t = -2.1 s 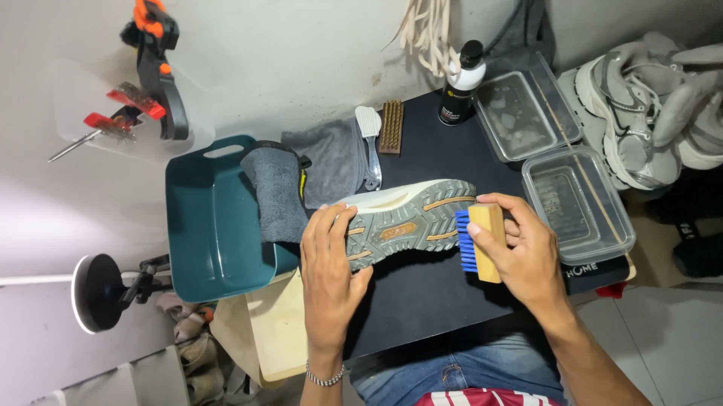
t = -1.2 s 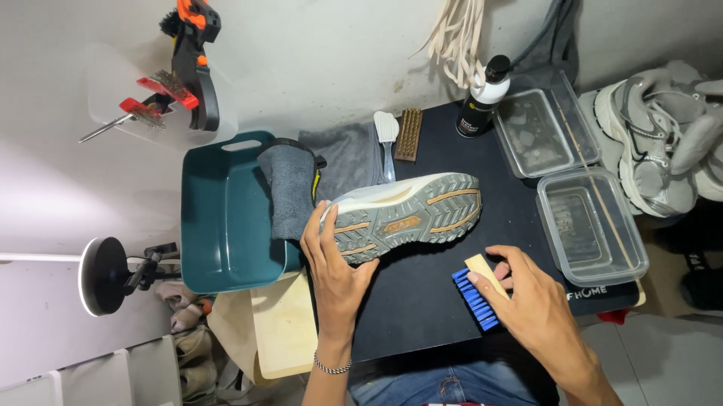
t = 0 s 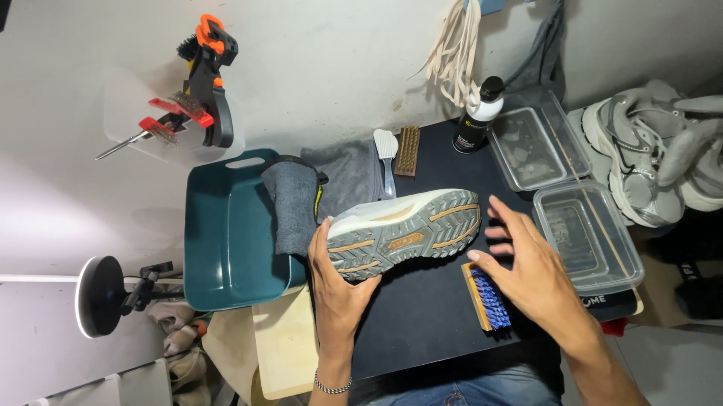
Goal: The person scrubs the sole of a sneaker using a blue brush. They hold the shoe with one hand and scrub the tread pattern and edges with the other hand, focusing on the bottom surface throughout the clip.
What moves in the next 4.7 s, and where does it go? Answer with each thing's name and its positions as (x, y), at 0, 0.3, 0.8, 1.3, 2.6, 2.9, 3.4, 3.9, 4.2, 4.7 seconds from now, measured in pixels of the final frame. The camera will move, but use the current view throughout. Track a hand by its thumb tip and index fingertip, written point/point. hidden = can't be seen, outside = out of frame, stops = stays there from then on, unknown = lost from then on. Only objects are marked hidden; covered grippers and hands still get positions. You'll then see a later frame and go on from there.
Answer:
wooden brush with blue bristles: (487, 297) (487, 297) (487, 297) (469, 293) (464, 289) stops
brown brush with golden bristles: (407, 151) (407, 151) (407, 151) (407, 151) (404, 152) hidden hidden hidden (439, 138) (439, 138)
white brush with black handle: (386, 159) (386, 159) (386, 159) (386, 159) (386, 159) (386, 159) (385, 165) (399, 155) (404, 154) (410, 152)
square gray cloth with loop: (345, 174) (345, 174) (345, 174) (345, 174) (345, 174) (345, 174) (345, 174) (345, 174) (349, 184) (367, 172)
left hand: (385, 264)/(324, 224) (392, 268)/(317, 229) (393, 276)/(333, 229) (398, 278)/(337, 236) (339, 303)/(339, 231) (331, 294)/(336, 228) (318, 248)/(321, 221) (308, 273)/(272, 255) (316, 284)/(279, 263) (309, 282)/(281, 264)
right hand: (473, 257)/(492, 198) (453, 260)/(491, 177) (478, 256)/(488, 195) (460, 322)/(499, 243) (389, 172)/(396, 139) (435, 157)/(433, 146) (389, 162)/(379, 128) (419, 149)/(398, 133) (359, 159)/(374, 145) (387, 154)/(398, 132)

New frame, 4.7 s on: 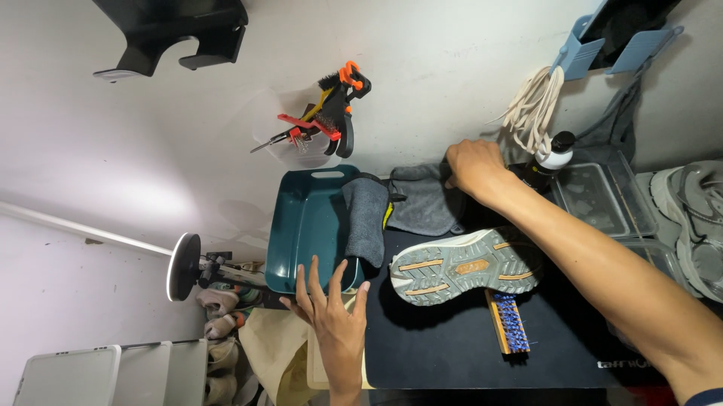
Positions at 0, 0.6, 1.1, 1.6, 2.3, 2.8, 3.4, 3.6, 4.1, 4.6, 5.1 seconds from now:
sneaker with gray and orange sole: (465, 266) (465, 266) (465, 266) (472, 264) (470, 263) (470, 263) (472, 271) (469, 269) (474, 285) (471, 283) (446, 315)
wooden brush with blue bristles: (508, 321) (508, 321) (508, 321) (508, 321) (508, 321) (508, 321) (568, 372) (615, 393) (660, 294) (640, 286) (660, 291)
folded gray and yellow towel: (366, 220) (362, 211) (365, 199) stops
left hand: (366, 285)/(346, 264) (368, 283)/(280, 268) (372, 276)/(291, 269) (446, 303)/(413, 247) (453, 331)/(388, 277) (435, 334)/(388, 297) (442, 309)/(415, 251) (440, 304)/(406, 248) (441, 324)/(417, 275) (461, 320)/(458, 253) (448, 348)/(452, 276)
right hand: (448, 186)/(461, 168) (369, 190)/(374, 184) (417, 189)/(404, 167) (536, 309)/(538, 224) (510, 351)/(557, 298) (497, 361)/(522, 308) (580, 380)/(575, 351) (629, 383)/(618, 347) (654, 297)/(673, 252) (626, 294)/(649, 251) (655, 292)/(684, 251)

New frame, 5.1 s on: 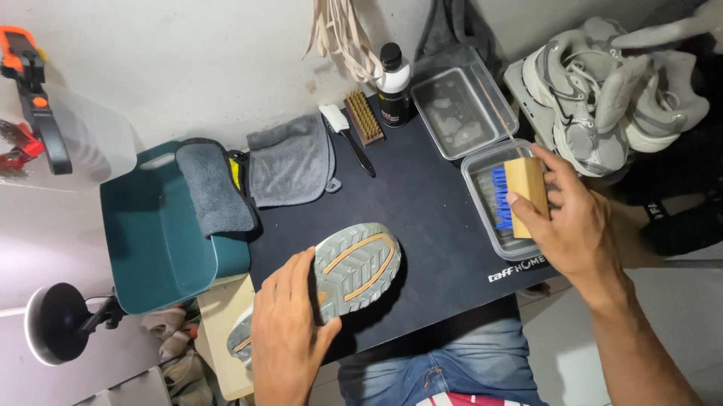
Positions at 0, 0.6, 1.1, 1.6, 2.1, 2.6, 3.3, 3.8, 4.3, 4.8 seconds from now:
sneaker with gray and orange sole: (319, 293) (312, 302) (306, 297) (307, 298) (304, 299) (301, 298) (298, 295) (296, 301) stops
wooden brush with blue bristles: (520, 197) (411, 256) (397, 259) (405, 253) (394, 265) (379, 277) (364, 231) (376, 256) (385, 262) (389, 269)
left hand: (333, 323)/(310, 252) (351, 316)/(305, 253) (347, 315)/(303, 250) (347, 314)/(303, 250) (347, 315)/(304, 248) (349, 299)/(300, 246) (339, 316)/(288, 244) (341, 314)/(295, 249) (338, 306)/(296, 252) (343, 320)/(296, 252)
right hand: (514, 201)/(536, 147) (412, 256)/(413, 212) (399, 254)/(400, 221) (408, 242)/(403, 215) (398, 264)/(399, 231) (381, 279)/(383, 243) (359, 230)/(366, 199) (368, 261)/(376, 227) (377, 265)/(385, 234) (379, 271)/(390, 239)

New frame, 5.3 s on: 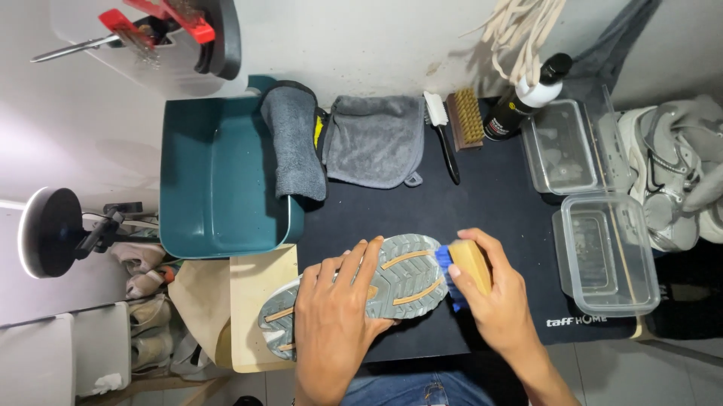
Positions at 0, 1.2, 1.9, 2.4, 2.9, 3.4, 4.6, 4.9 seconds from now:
wooden brush with blue bristles: (464, 272) (470, 281) (451, 250) (462, 268) (458, 281) (461, 286) (461, 255) (460, 272)
right hand: (454, 267)/(460, 239) (461, 280)/(461, 247) (443, 248)/(445, 214) (456, 261)/(463, 233) (451, 279)/(461, 248) (455, 285)/(463, 254) (463, 247)/(464, 224) (460, 266)/(465, 241)

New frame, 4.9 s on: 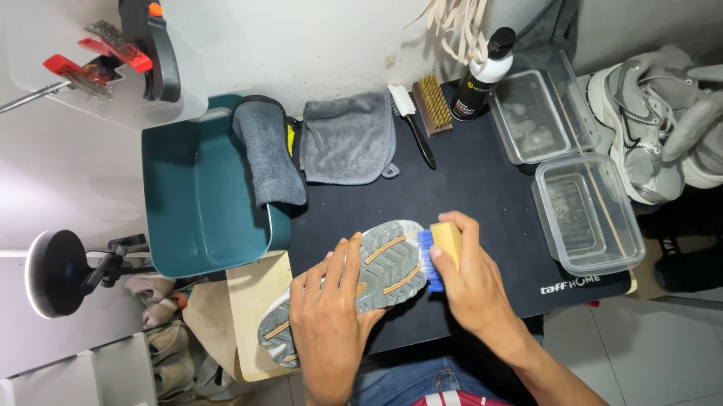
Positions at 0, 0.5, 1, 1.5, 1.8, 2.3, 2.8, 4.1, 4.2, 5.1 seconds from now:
wooden brush with blue bristles: (441, 254) (438, 250) (452, 254) (452, 247) (415, 203) (412, 208) (413, 208) (411, 211) (428, 234) (425, 213)
right hand: (438, 248)/(443, 223) (433, 245)/(438, 219) (450, 242)/(445, 224) (449, 234)/(438, 212) (411, 195)/(402, 169) (404, 205)/(395, 178) (405, 206)/(399, 178) (404, 205)/(399, 175) (421, 230)/(419, 201) (421, 204)/(414, 178)

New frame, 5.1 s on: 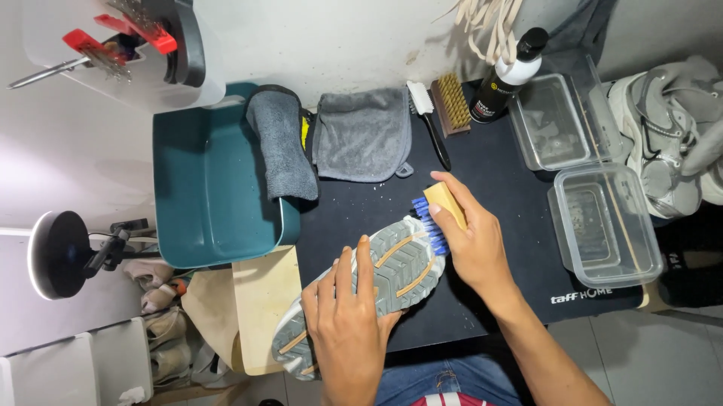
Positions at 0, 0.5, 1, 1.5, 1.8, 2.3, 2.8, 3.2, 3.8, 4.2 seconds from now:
wooden brush with blue bristles: (438, 215) (433, 214) (442, 218) (446, 223) (455, 233) (447, 226) (443, 217) (432, 207) (434, 209) (430, 234)
right hand: (435, 207)/(429, 179) (435, 201)/(422, 179) (443, 204)/(436, 182) (450, 208)/(443, 194) (453, 220)/(446, 204) (446, 216)/(441, 196) (445, 212)/(446, 186) (435, 206)/(440, 176) (437, 211)/(438, 183) (432, 241)/(434, 207)

